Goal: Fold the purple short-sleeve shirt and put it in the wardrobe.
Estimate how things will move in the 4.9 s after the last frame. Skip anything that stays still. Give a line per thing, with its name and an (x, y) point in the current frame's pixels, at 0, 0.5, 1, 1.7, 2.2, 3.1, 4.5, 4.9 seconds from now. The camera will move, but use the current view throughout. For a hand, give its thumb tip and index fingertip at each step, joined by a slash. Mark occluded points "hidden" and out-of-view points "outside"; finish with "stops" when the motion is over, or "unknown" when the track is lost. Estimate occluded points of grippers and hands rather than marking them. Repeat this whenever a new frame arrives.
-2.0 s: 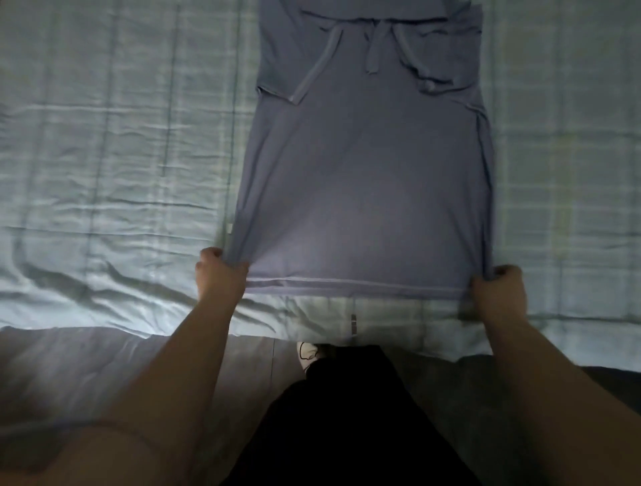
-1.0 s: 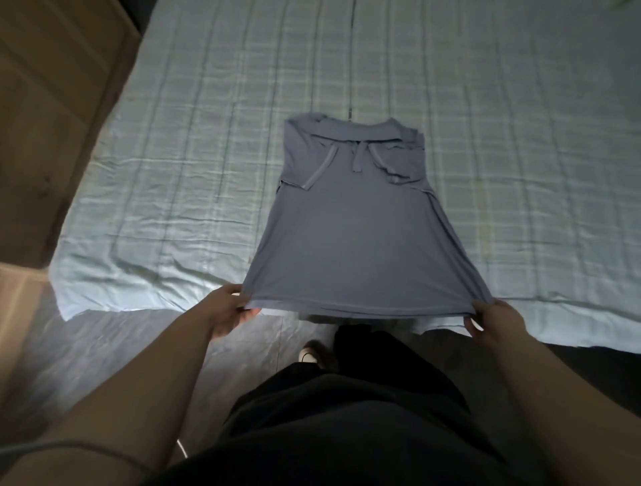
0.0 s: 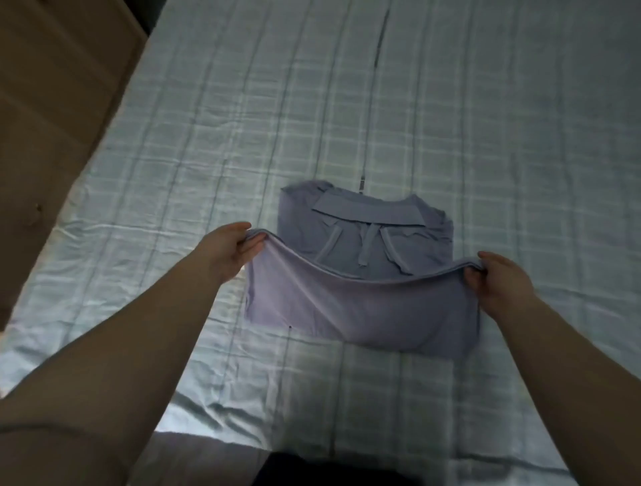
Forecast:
purple short-sleeve shirt: (363, 281) (362, 251) (360, 246) (363, 244) (363, 244) (380, 243) (369, 254) (380, 260)
left hand: (246, 236)/(250, 227) (271, 185)/(273, 181) (301, 191)/(302, 173) (314, 238)/(312, 216) (290, 284)/(287, 260) (452, 215)/(449, 219) (437, 213)/(453, 200) (448, 223)/(453, 222)
right hand: (479, 261)/(479, 252) (468, 197)/(472, 204) (431, 206)/(436, 195) (423, 244)/(434, 224) (429, 301)/(444, 280) (449, 307)/(459, 309) (448, 312)/(449, 310) (454, 313)/(452, 314)

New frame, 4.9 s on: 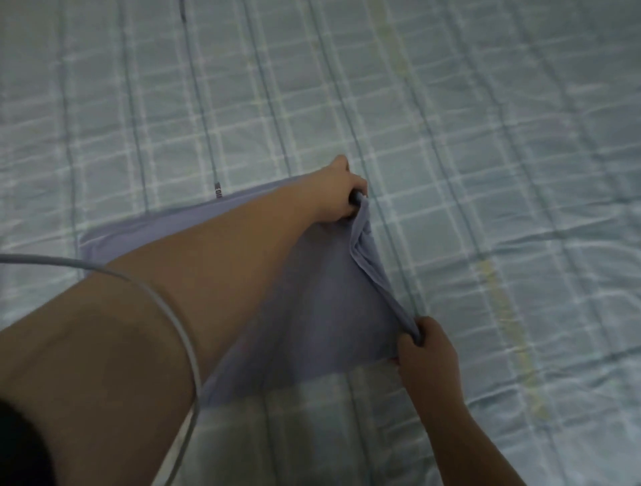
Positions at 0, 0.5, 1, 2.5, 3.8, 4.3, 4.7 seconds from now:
purple short-sleeve shirt: (275, 301) (251, 308) (119, 317) (164, 310) (159, 319) stops
left hand: (354, 205)/(361, 200) (337, 210)/(349, 210) (67, 237)/(77, 227) (110, 430)/(118, 421) (134, 283)/(126, 252) (150, 366)/(150, 328) (150, 355)/(141, 316)
right hand: (404, 340)/(403, 341) (369, 360)/(369, 359) (113, 435)/(116, 413) (236, 402)/(234, 395) (186, 259)/(196, 219) (129, 282)/(113, 269) (127, 274)/(117, 260)

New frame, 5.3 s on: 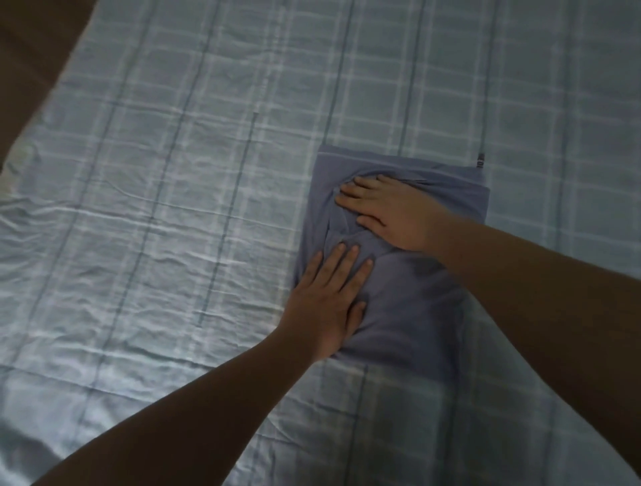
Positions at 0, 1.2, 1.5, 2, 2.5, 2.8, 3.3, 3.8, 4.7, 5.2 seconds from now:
purple short-sleeve shirt: (391, 266) (391, 266) (386, 259) (388, 274) (385, 338) (395, 328) (392, 277) (391, 275) (394, 277) (413, 287)
left hand: (360, 298)/(364, 259) (330, 299)/(331, 270) (309, 321)/(285, 318) (309, 331)/(313, 326) (311, 436)/(314, 425) (301, 370)/(310, 361) (313, 230)/(318, 228) (370, 278)/(360, 236) (325, 262)/(288, 265) (329, 262)/(322, 278)
right hand: (358, 218)/(341, 196) (418, 276)/(421, 245) (448, 342)/(474, 335) (454, 370)/(457, 375) (462, 457)/(470, 453) (516, 413)/(504, 405) (491, 243)/(485, 233) (422, 275)/(444, 236) (468, 281)/(483, 285) (495, 289)/(491, 303)

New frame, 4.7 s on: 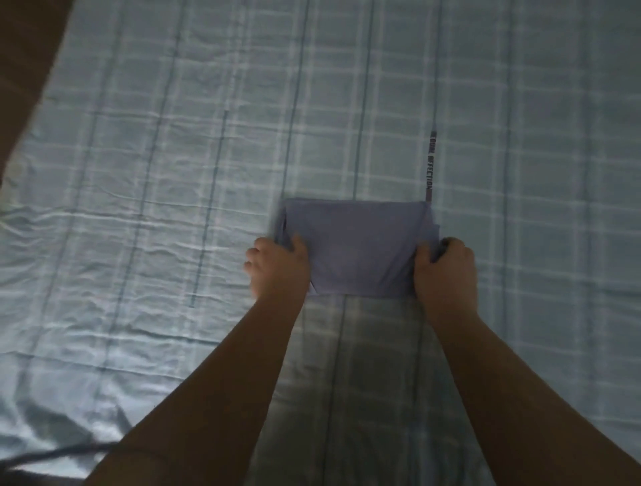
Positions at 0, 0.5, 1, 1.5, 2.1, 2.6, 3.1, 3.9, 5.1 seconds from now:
purple short-sleeve shirt: (359, 248) (370, 253) outside hidden hidden hidden hidden hidden hidden
left hand: (296, 240)/(265, 246) (295, 238)/(293, 253) unknown
right hand: (421, 245)/(438, 249) (439, 249)/(439, 261) unknown

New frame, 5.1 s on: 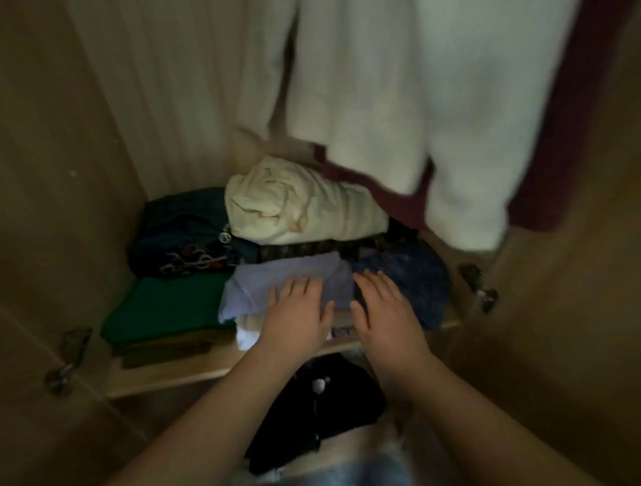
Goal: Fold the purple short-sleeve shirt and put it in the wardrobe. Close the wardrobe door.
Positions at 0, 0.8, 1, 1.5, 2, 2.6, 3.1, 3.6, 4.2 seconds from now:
wooden wardrobe door: (581, 311) (581, 311) (628, 282) (487, 285) (439, 196) (429, 202) (350, 441) stops
wooden wardrobe door: (30, 411) (30, 411) (30, 411) (30, 411) (30, 411) (30, 411) (30, 411) (30, 411) (74, 311)
left hand: (331, 301)/(319, 281) outside outside outside/(524, 464) (313, 290)/(319, 299) (306, 272)/(313, 259) outside unknown
right hand: (354, 301)/(356, 276) outside outside outside/(536, 446) (343, 369)/(340, 310) (330, 343)/(329, 285) outside/(336, 459) outside unknown

